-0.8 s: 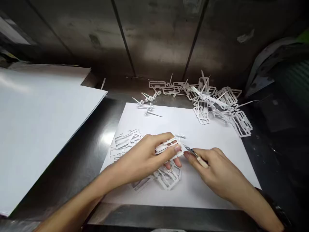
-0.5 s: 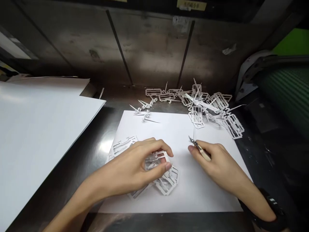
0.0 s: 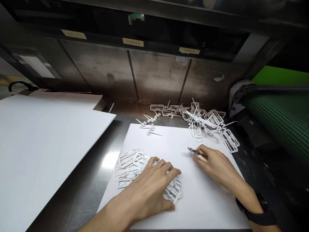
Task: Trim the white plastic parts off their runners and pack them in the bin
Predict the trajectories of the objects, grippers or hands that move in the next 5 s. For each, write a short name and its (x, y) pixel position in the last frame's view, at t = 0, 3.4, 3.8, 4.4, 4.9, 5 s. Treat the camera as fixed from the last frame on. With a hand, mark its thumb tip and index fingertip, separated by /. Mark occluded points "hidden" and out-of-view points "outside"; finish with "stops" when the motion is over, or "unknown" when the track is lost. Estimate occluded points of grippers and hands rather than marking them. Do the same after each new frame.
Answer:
cream-handled side cutters: (197, 154) hidden hidden (212, 156) (231, 157) (230, 157)
white plastic frame part: hidden hidden (151, 171) (162, 166) (169, 192) (170, 189)
white plastic frame part: hidden hidden (166, 109) (169, 114) (204, 145) (202, 146)

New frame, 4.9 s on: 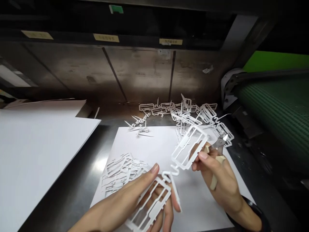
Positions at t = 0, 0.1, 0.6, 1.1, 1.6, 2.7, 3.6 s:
cream-handled side cutters: (218, 158) (217, 158) (218, 158) (206, 151) (183, 174) hidden (194, 174)
white plastic frame part: (149, 206) (150, 202) (152, 198) (146, 168) (152, 171) (156, 179) (154, 192)
white plastic frame part: (190, 147) (189, 148) (188, 148) (165, 117) (187, 137) (192, 148) (154, 146)
left hand: (159, 160)/(177, 213) (160, 160)/(175, 213) (158, 161)/(168, 213) (164, 161)/(153, 164) (165, 169)/(164, 178) (169, 184)/(168, 191) (168, 194)/(170, 197)
right hand: (200, 152)/(195, 162) (200, 153)/(195, 163) (200, 150)/(196, 161) (194, 146)/(185, 153) (173, 174)/(180, 185) unknown

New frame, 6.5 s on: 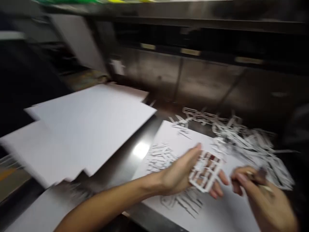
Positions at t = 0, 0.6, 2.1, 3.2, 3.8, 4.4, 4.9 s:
cream-handled side cutters: hidden (257, 179) (229, 191) (228, 172) (265, 165) outside outside
white plastic frame part: (205, 171) (214, 160) (207, 169) hidden hidden hidden hidden
white plastic frame part: hidden hidden hidden hidden hidden (257, 117) (229, 109)
left hand: (201, 143)/(235, 182) (206, 140)/(223, 163) (224, 178)/(220, 191) (211, 160)/(205, 165) (215, 142)/(216, 138) (264, 122)/(261, 117) (236, 99)/(225, 98)

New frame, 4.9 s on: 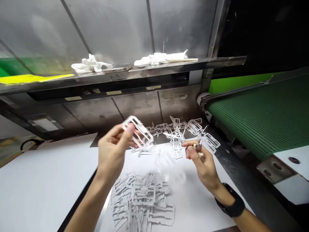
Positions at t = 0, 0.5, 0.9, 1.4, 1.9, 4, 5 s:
cream-handled side cutters: (199, 151) (180, 168) (183, 159) (182, 161) (182, 161) (206, 161) (202, 158)
white plastic frame part: (170, 169) (162, 188) (159, 170) (156, 169) (156, 169) (157, 178) (142, 174)
white plastic frame part: (138, 132) (159, 144) (164, 135) (166, 136) (166, 136) (188, 151) (157, 137)
left hand: (134, 126)/(135, 125) (142, 149)/(154, 152) (164, 170)/(174, 164) (150, 161)/(170, 165) (144, 157)/(172, 164) (170, 191)/(168, 175) (147, 156)/(165, 174)
right hand: (188, 148)/(183, 150) (164, 171)/(171, 179) (172, 158)/(172, 166) (171, 160)/(173, 170) (171, 161)/(173, 169) (192, 155)/(191, 167) (192, 153)/(188, 160)

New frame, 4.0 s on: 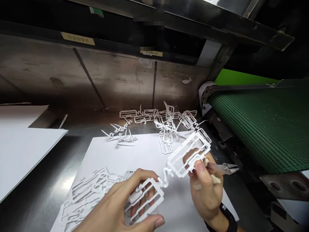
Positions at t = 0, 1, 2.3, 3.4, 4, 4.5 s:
cream-handled side cutters: (215, 173) (214, 171) (168, 187) (168, 188) (168, 166) (183, 160)
white plastic frame part: (144, 202) (119, 201) (128, 184) (134, 187) outside outside
white plastic frame part: (189, 154) (148, 129) (173, 142) hidden hidden (141, 183)
left hand: (159, 209)/(156, 183) (129, 158)/(156, 188) (146, 179)/(144, 186) (149, 189)/(146, 197) (136, 176)/(137, 183) (150, 181)/(162, 172)
right hand: (196, 160)/(191, 176) (197, 159)/(192, 169) (156, 186)/(167, 198) (155, 191)/(170, 208) (168, 166)/(162, 164) (173, 161)/(163, 164)

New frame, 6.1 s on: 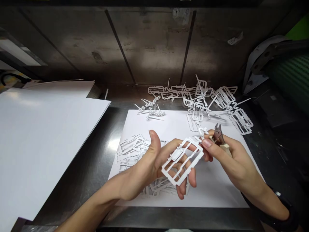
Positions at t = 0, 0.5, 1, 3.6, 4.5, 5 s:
cream-handled side cutters: (221, 140) (209, 152) (205, 156) (255, 148) (230, 171) hidden
white plastic frame part: (182, 160) (171, 145) (172, 150) hidden hidden hidden
left hand: (172, 127)/(208, 161) (184, 149)/(182, 154) (189, 149)/(185, 159) unknown
right hand: (203, 139)/(209, 158) (194, 149)/(199, 160) (190, 154)/(193, 164) (226, 144)/(218, 130) (168, 169)/(172, 149) unknown

